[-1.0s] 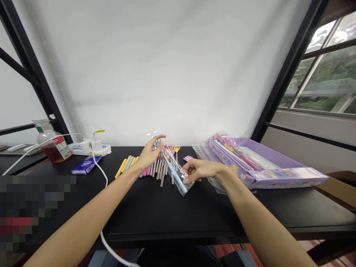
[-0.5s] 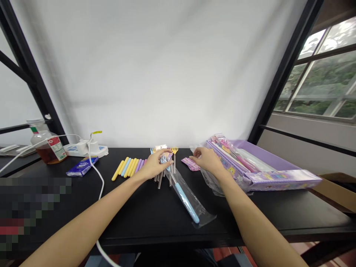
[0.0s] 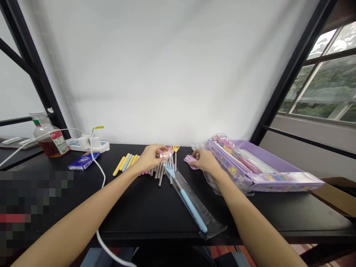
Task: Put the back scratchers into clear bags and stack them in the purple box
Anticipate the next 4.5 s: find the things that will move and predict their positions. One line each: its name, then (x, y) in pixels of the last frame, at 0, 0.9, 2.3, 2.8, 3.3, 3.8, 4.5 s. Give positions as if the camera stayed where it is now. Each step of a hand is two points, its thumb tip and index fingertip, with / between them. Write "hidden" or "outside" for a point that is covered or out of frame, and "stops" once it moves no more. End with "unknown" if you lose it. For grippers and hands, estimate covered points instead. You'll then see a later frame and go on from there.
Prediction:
small pink label card: (190, 159) (194, 156) (172, 153) (170, 154) (169, 154) (172, 157) (167, 148)
left hand: (167, 157)/(169, 151) (169, 150)/(168, 153) (171, 147)/(170, 152) (171, 147)/(169, 152) (170, 146)/(168, 151) (175, 154)/(172, 156) (178, 157)/(170, 145)
right hand: (191, 164)/(193, 158) (195, 156)/(198, 158) (180, 154)/(176, 153) (179, 154)/(174, 154) (174, 160)/(166, 154) (180, 154)/(180, 155) (172, 167)/(181, 171)

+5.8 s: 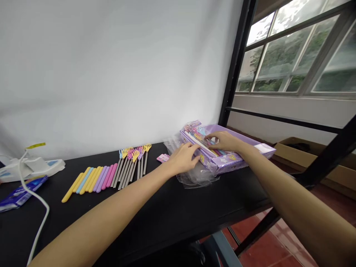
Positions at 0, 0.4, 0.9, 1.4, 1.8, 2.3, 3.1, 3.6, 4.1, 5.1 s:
telescopic back scratcher with yellow claw: (146, 159) (146, 159) (146, 159) (157, 159) (142, 155) (137, 154) (161, 130) (160, 137) (165, 145) (153, 144)
yellow handle grip: (94, 179) (94, 179) (94, 179) (94, 179) (94, 179) (94, 185) (121, 161) (119, 154) (118, 159) (116, 153)
left hand: (200, 156)/(201, 148) (165, 147)/(167, 146) (126, 161)/(128, 163) (121, 160)/(120, 163) (103, 170)/(110, 167) (95, 178)/(103, 171) (128, 160)/(135, 152) (127, 152)/(135, 149) (130, 156)/(132, 156) (122, 154)/(126, 152)
right hand: (206, 147)/(204, 139) (188, 137)/(187, 134) (147, 160)/(145, 158) (154, 166)/(154, 155) (139, 166)/(142, 147) (129, 166)/(134, 152) (150, 128)/(158, 132) (148, 135)/(157, 139) (151, 141)/(160, 157) (158, 142)/(162, 144)

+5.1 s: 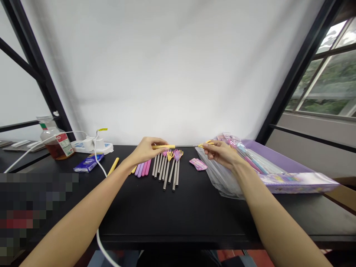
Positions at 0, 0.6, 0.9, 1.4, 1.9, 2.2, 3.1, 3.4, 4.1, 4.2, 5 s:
telescopic back scratcher with yellow claw: (194, 146) (194, 152) (192, 153) (191, 152) (186, 156) (186, 146) (191, 136) (196, 139) (193, 139) (190, 141) (187, 145)
yellow handle grip: (164, 147) (167, 152) (168, 154) (167, 152) (154, 150) (147, 146) (127, 136) (123, 139) (130, 139) (140, 143) (150, 150)
left hand: (169, 149)/(170, 148) (175, 153)/(177, 152) (177, 154)/(177, 156) (176, 155)/(176, 155) (175, 156)/(177, 154) (177, 152)/(178, 149) (143, 139)/(143, 139) (138, 138)/(137, 137) (152, 141)/(153, 141) (163, 143)/(162, 145) (171, 147)/(169, 150)
right hand: (201, 145)/(203, 148) (197, 154)/(197, 156) (193, 156)/(194, 159) (190, 155)/(191, 158) (188, 154)/(189, 148) (187, 148)/(188, 149) (240, 128)/(241, 136) (264, 132)/(260, 139) (229, 130)/(231, 137) (209, 134)/(214, 143) (198, 133)/(201, 146)

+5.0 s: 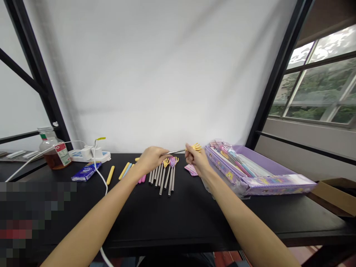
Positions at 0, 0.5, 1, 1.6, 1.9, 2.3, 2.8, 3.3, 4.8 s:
telescopic back scratcher with yellow claw: (181, 151) (191, 146) (188, 146) (181, 154) (192, 147) (191, 146) (190, 147) (187, 155) (180, 163)
yellow handle grip: (146, 157) (116, 148) (133, 150) (153, 160) (119, 149) (117, 148) (129, 149) (147, 162) (156, 167)
left hand: (167, 154)/(164, 157) (133, 146)/(133, 146) (153, 149)/(153, 150) (174, 156)/(172, 159) (137, 148)/(136, 147) (132, 147)/(132, 146) (147, 150)/(148, 149) (173, 160)/(170, 163) (169, 167)/(170, 165)
right hand: (190, 140)/(193, 152) (252, 139)/(244, 148) (216, 136)/(217, 148) (179, 145)/(185, 158) (242, 140)/(240, 148) (250, 141)/(245, 149) (228, 137)/(228, 148) (189, 145)/(191, 160) (215, 167)/(210, 162)

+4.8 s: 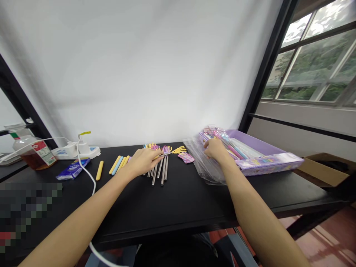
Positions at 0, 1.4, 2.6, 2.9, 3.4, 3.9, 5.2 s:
telescopic back scratcher with yellow claw: (172, 152) (171, 143) (163, 124) (160, 141) (171, 152) (169, 152) (143, 139)
yellow handle grip: (147, 158) (151, 157) (174, 151) (184, 151) (195, 153) (193, 153) (169, 149)
clear plastic bag: (207, 163) (204, 159) (157, 145) (135, 142) (140, 147) (138, 148) (143, 137)
left hand: (161, 157)/(162, 155) (163, 152)/(162, 156) (155, 138)/(153, 136) (154, 142)/(150, 135) (148, 137)/(146, 135) (149, 138)/(146, 136) (155, 138)/(154, 136)
right hand: (208, 154)/(204, 149) (204, 149)/(201, 147) (167, 145)/(164, 148) (176, 149)/(175, 151) (185, 154)/(188, 157) (183, 153)/(186, 156) (176, 156)/(177, 150)

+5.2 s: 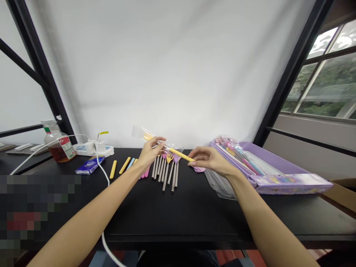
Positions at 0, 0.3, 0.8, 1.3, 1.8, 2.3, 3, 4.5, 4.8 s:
telescopic back scratcher with yellow claw: (157, 143) (157, 143) (157, 143) (155, 136) (156, 135) (156, 138) (171, 143) (154, 141) (156, 145)
yellow handle grip: (182, 155) (177, 157) (178, 159) (176, 156) (174, 156) (175, 160) (179, 168) (171, 163) (174, 164)
clear plastic bag: (157, 142) (160, 145) (160, 144) (161, 143) (161, 142) (162, 145) (174, 151) (166, 153) (168, 156)
left hand: (168, 143)/(167, 141) (168, 144)/(169, 143) (175, 147)/(173, 142) (184, 157)/(183, 151) (184, 161)/(181, 158) (172, 147)/(170, 135) (179, 148)/(180, 134) (162, 139)/(161, 135) (163, 142)/(162, 138)
right hand: (189, 164)/(190, 158) (186, 169)/(189, 154) (184, 169)/(182, 150) (180, 167)/(189, 166) (178, 169)/(190, 169) (178, 169)/(186, 173) (179, 179)/(185, 179) (188, 159)/(184, 154) (185, 176)/(185, 172)

